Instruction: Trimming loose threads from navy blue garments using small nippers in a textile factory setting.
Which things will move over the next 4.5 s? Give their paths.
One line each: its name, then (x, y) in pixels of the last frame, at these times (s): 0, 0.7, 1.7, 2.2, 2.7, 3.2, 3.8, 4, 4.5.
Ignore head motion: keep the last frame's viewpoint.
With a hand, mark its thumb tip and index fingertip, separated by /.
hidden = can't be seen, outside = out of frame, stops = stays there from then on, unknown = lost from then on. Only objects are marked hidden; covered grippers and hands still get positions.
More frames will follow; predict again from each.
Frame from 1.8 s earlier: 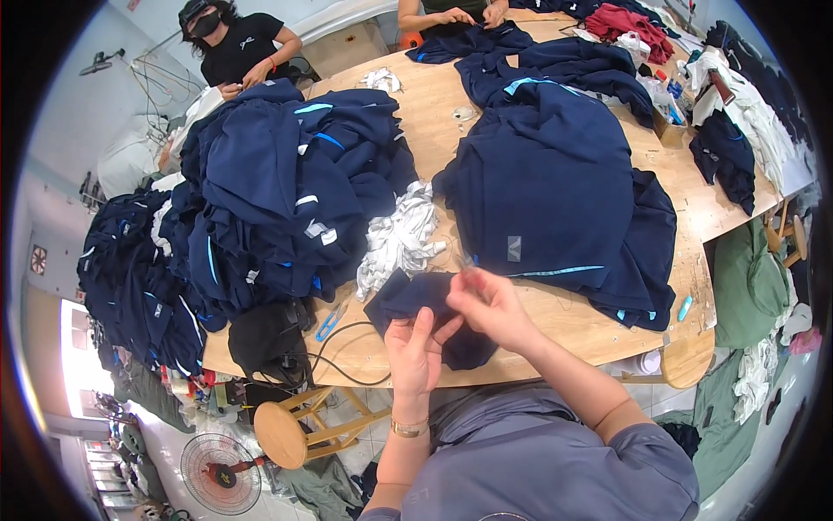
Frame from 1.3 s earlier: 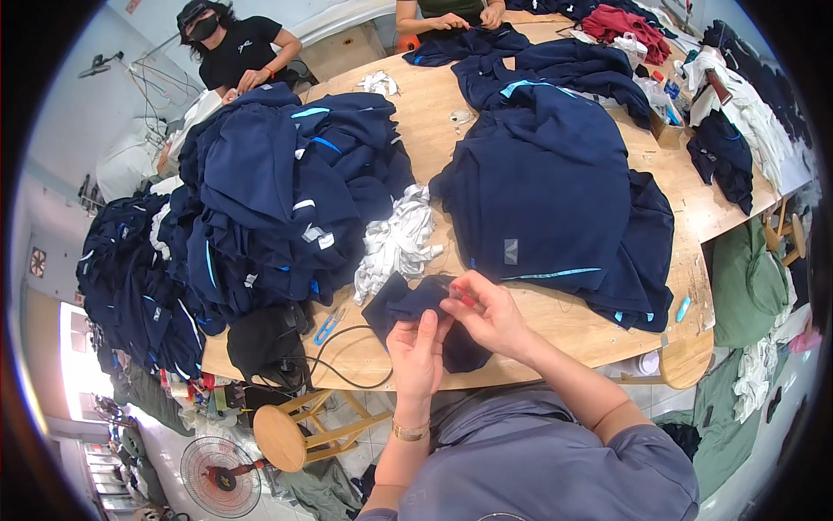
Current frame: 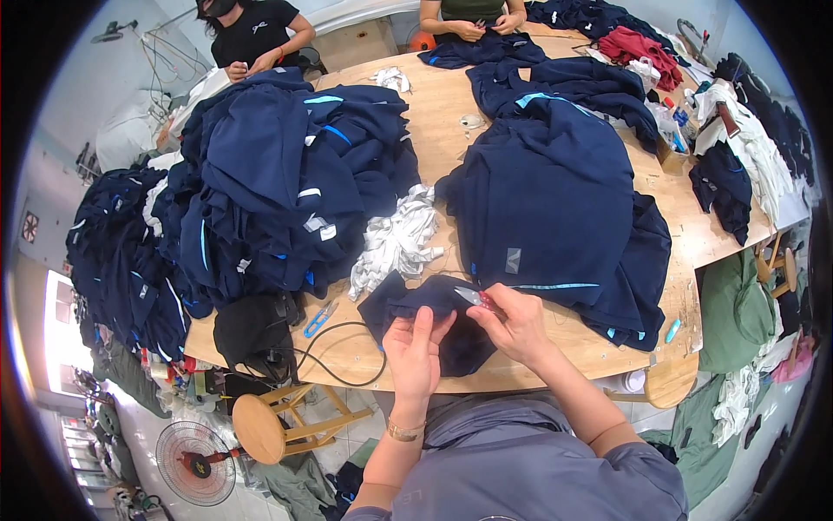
navy garment with blue trim: (429, 300) (427, 300) (431, 301) (425, 300) (424, 302) (425, 305) (412, 314) (411, 321) (405, 320)
red-handled thread nippers: (478, 298) (470, 311) (500, 252) (470, 314) (466, 311) (485, 293) (490, 347) (485, 295) (487, 307)
left hand: (421, 310)/(430, 303) (417, 312)/(428, 306) (427, 316)/(430, 303) (410, 313)/(421, 303) (421, 314)/(430, 305) (431, 317)/(430, 301) (428, 310)/(444, 307) (451, 320)/(460, 311) (424, 309)/(441, 305)
right hand: (466, 312)/(491, 310) (461, 324)/(484, 316) (485, 268)/(485, 278) (459, 329)/(483, 321) (456, 327)/(486, 319) (463, 302)/(478, 290) (463, 349)/(471, 340) (462, 307)/(473, 306) (462, 313)/(460, 295)

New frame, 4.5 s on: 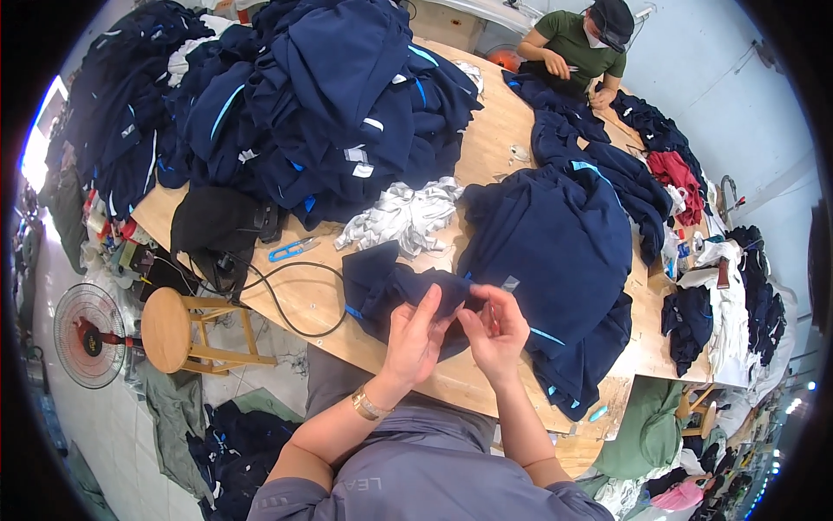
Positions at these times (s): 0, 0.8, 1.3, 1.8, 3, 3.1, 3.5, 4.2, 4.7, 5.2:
red-handled thread nippers: (491, 317) (485, 299) (480, 306) (480, 295) (477, 305) (473, 306) (467, 302) (408, 385) (466, 307) (496, 291)
left hand: (429, 290)/(448, 294) (417, 284)/(443, 283) (420, 288)/(441, 284) (429, 291)/(446, 289) (415, 287)/(440, 285) (414, 287)/(442, 286) (423, 296)/(442, 301) (405, 289)/(434, 281) (405, 288)/(435, 286) (415, 292)/(437, 289)
right hand: (463, 311)/(472, 294) (465, 311)/(489, 310) (463, 318)/(491, 314) (458, 310)/(482, 313) (459, 315)/(489, 320) (457, 317)/(483, 314) (449, 314)/(480, 317) (408, 380)/(418, 376) (445, 317)/(473, 315) (472, 303)/(483, 313)

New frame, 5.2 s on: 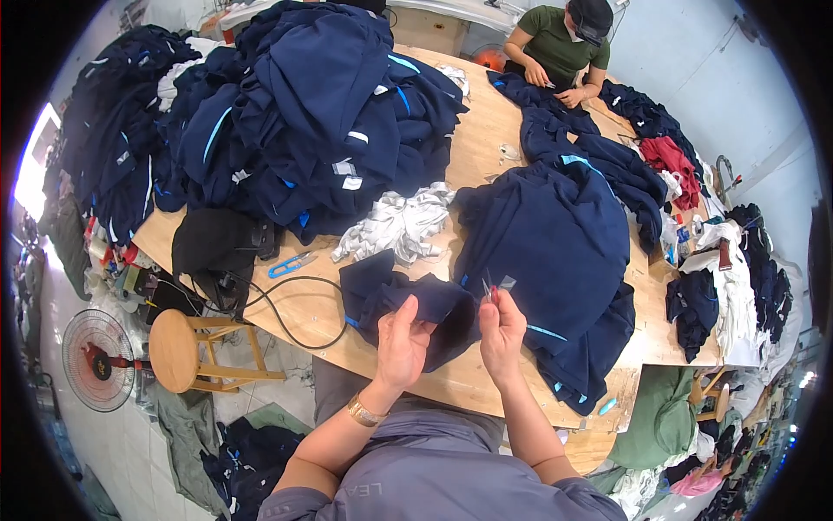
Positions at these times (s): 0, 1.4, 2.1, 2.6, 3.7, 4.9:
red-handled thread nippers: (491, 292) (472, 308) (471, 296) (482, 302) (475, 304) (471, 314)
left hand: (410, 299)/(432, 294) (412, 296)/(414, 337) (423, 304)/(442, 310) (432, 302)/(444, 296) (417, 294)/(439, 293) (416, 293)/(442, 296)
right hand: (468, 305)/(480, 314) (456, 318)/(483, 321) (441, 308)/(457, 313) (466, 305)/(467, 301) (460, 315)/(482, 316) (454, 326)/(484, 324)

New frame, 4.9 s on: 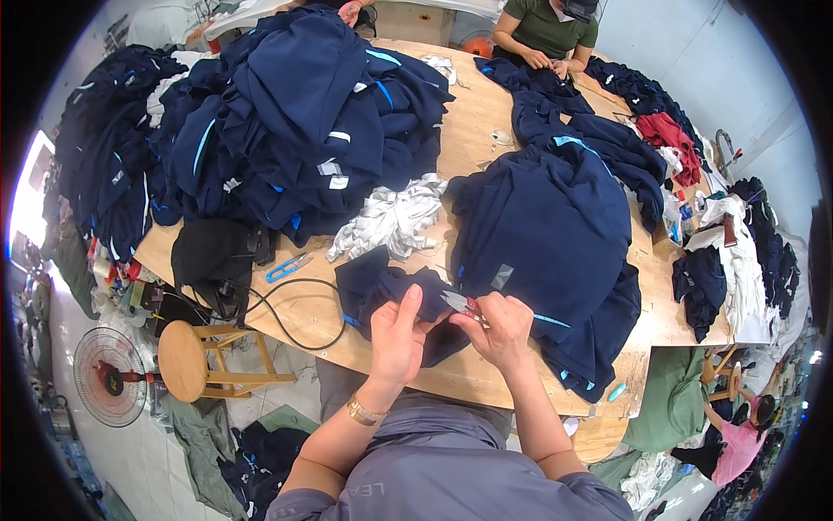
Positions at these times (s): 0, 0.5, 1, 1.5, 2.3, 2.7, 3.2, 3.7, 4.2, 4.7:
navy garment with blue trim: (398, 285) (398, 287) (397, 289) (398, 289) (404, 288) (402, 295) (402, 307) (405, 306) (411, 307) (412, 306)
red-handled thread nippers: (466, 306) (465, 303) (464, 300) (464, 299) (496, 269) (493, 291) (480, 312) (470, 338) (468, 339) (464, 343)
left hand: (408, 289)/(435, 290) (414, 294)/(436, 294) (418, 296)/(436, 307) (420, 298)/(436, 315) (410, 294)/(440, 297) (398, 302)/(435, 302) (403, 325)/(435, 324) (420, 336)/(432, 329) stops
right hand: (450, 320)/(481, 316) (447, 316)/(476, 315) (448, 312)/(477, 314) (447, 313)/(475, 311) (472, 273)/(468, 279) (463, 292)/(467, 292) (463, 315)/(463, 311) (447, 342)/(448, 335) (451, 347)/(469, 343) (450, 357)/(476, 348)

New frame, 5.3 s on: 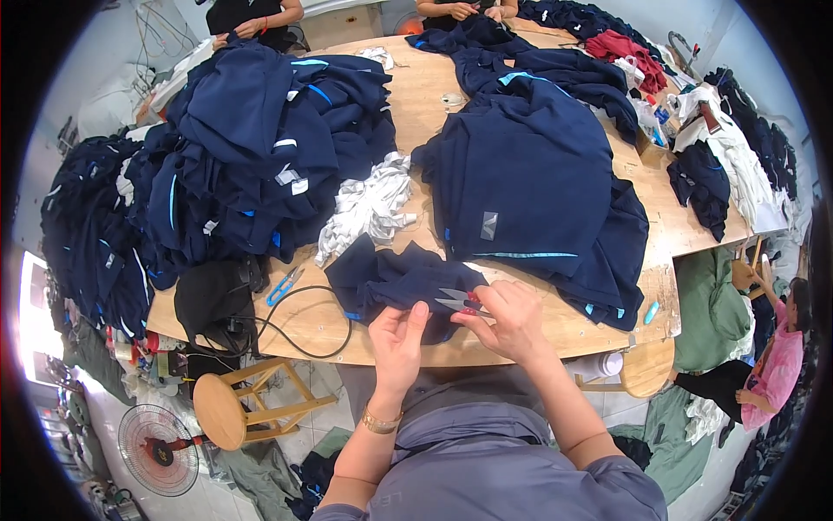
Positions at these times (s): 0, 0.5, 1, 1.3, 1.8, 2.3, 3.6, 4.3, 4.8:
navy garment with blue trim: (401, 280) (401, 280) (403, 280) (403, 281) (403, 280) (401, 284) (457, 290) (430, 271) (434, 276)
red-handled thread nippers: (466, 302) (490, 293) (465, 306) (465, 308) (471, 306) (474, 299) (468, 268) (514, 279) (536, 282)
left hand: (421, 307)/(426, 296) (422, 308)/(427, 295) (423, 308)/(428, 299) (427, 311)/(430, 299) (427, 309)/(430, 296) (430, 312)/(432, 299) (402, 264)/(438, 257) (431, 274)/(474, 267) (450, 275)/(477, 286)
right hand: (455, 320)/(480, 301) (466, 313)/(483, 299) (456, 321)/(480, 308) (459, 322)/(482, 308) (460, 323)/(483, 310) (466, 314)/(485, 304) (471, 279)/(484, 267) (485, 294)/(509, 281) (516, 284)/(531, 289)

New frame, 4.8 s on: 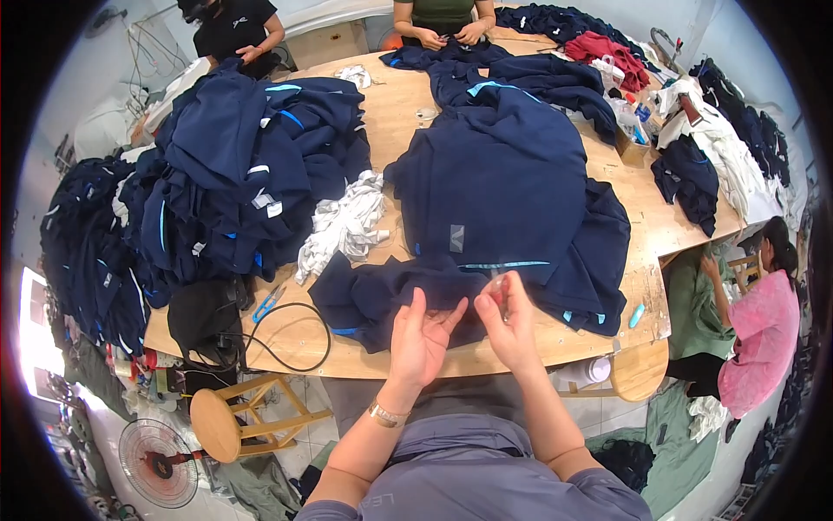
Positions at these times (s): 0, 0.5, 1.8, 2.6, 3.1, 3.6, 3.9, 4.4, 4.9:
red-handled thread nippers: (498, 292) (463, 299) (481, 299) (468, 312) (478, 308) (495, 330) (470, 316) (476, 295) (474, 297)
left hand: (413, 288)/(438, 298) (411, 291)/(435, 286) (417, 289)/(440, 291) (419, 299)/(435, 309) (423, 299)/(442, 308) (421, 297)/(433, 295) (427, 303)/(437, 303) (432, 306)/(437, 297) (438, 307)/(441, 297)
right hand: (476, 294)/(494, 298) (455, 311)/(477, 306) (460, 313)/(478, 302) (457, 324)/(478, 314) (460, 321)/(481, 313) (462, 316)/(467, 312) (452, 312)/(462, 312) (455, 303)/(461, 300) (457, 308)/(461, 302)

